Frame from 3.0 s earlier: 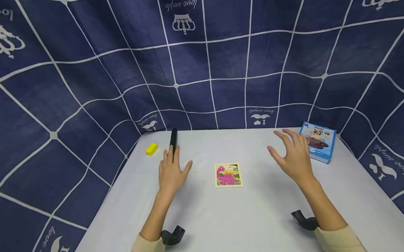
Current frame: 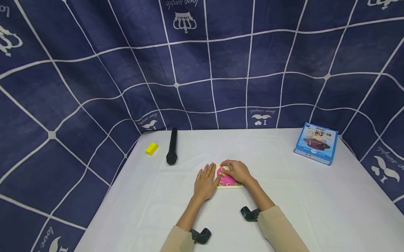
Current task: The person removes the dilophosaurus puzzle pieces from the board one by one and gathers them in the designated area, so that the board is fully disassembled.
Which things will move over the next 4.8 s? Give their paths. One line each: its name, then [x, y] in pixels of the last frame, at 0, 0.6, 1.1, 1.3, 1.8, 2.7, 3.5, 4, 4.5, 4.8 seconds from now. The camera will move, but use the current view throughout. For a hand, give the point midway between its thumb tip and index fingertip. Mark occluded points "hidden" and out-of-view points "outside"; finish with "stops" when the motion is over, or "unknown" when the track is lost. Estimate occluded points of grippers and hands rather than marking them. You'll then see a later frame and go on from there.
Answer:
puzzle piece with pink dinosaur head: [221, 170] [221, 170] [221, 170] [221, 170] [221, 169] [238, 162] [260, 165] stops
right hand: [219, 170] [219, 170] [219, 170] [219, 170] [219, 170] [239, 163] [262, 165] [262, 166] [255, 164] [237, 167]

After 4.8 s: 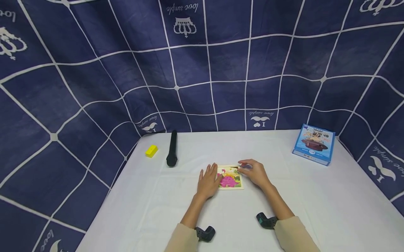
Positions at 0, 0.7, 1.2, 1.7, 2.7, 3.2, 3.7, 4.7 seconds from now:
cream puzzle piece with small pink patch: [227, 170] [227, 170] [227, 170] [228, 170] [228, 170] [227, 171] [227, 170] [259, 161]
right hand: [237, 168] [228, 172] [228, 172] [228, 172] [228, 171] [227, 171] [227, 171] [262, 160]

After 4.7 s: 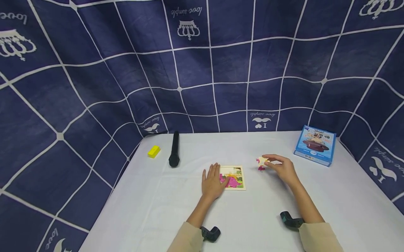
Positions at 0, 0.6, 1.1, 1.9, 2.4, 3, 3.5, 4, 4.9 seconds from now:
cream puzzle piece with small pink patch: [261, 161] [274, 167] stops
corner puzzle piece with dark green foliage: [238, 171] [238, 171] [238, 171] [238, 171] [238, 171] [238, 171] [238, 171] [238, 170] [254, 165]
right hand: [264, 160] [277, 167] [276, 167] [261, 164] [238, 171] [237, 173] [237, 173] [237, 172] [255, 166]

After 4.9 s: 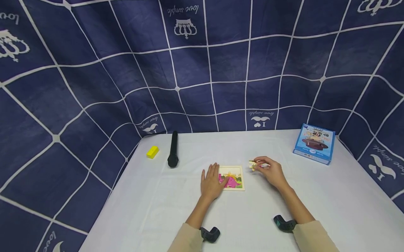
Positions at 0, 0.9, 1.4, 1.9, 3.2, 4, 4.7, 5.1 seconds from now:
corner puzzle piece with dark green foliage: [253, 165] [285, 166] [285, 166] hidden [285, 166] stops
pink and green dinosaur neck puzzle piece: [222, 178] [222, 178] [222, 178] [222, 178] [222, 178] [222, 176] [238, 169] [259, 171]
right hand: [254, 165] [289, 166] [289, 166] [277, 161] [223, 178] [223, 178] [239, 170] [262, 172]

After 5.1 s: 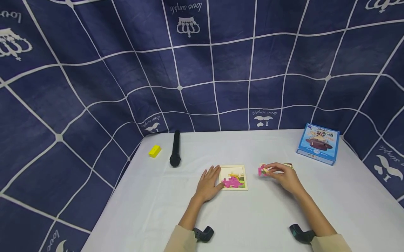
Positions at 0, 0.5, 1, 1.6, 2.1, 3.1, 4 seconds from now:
pink and yellow cross-shaped puzzle piece: [234, 178] [234, 178] [234, 178] [234, 178] [234, 178] [232, 176] [279, 175]
right hand: [265, 172] [269, 176] [269, 177] [249, 175] [232, 176] [230, 175] [281, 173]

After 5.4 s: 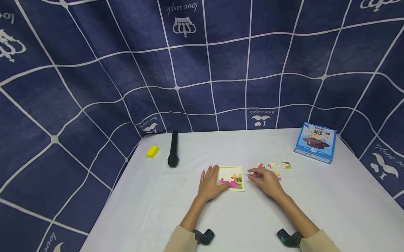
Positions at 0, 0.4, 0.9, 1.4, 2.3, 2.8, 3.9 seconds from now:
yellow and green edge puzzle piece: [237, 178] [237, 178] [237, 178] [237, 178] [281, 172] [289, 177] [289, 178]
right hand: [248, 177] [238, 179] [238, 180] [238, 179] [285, 170] [295, 177] [246, 179]

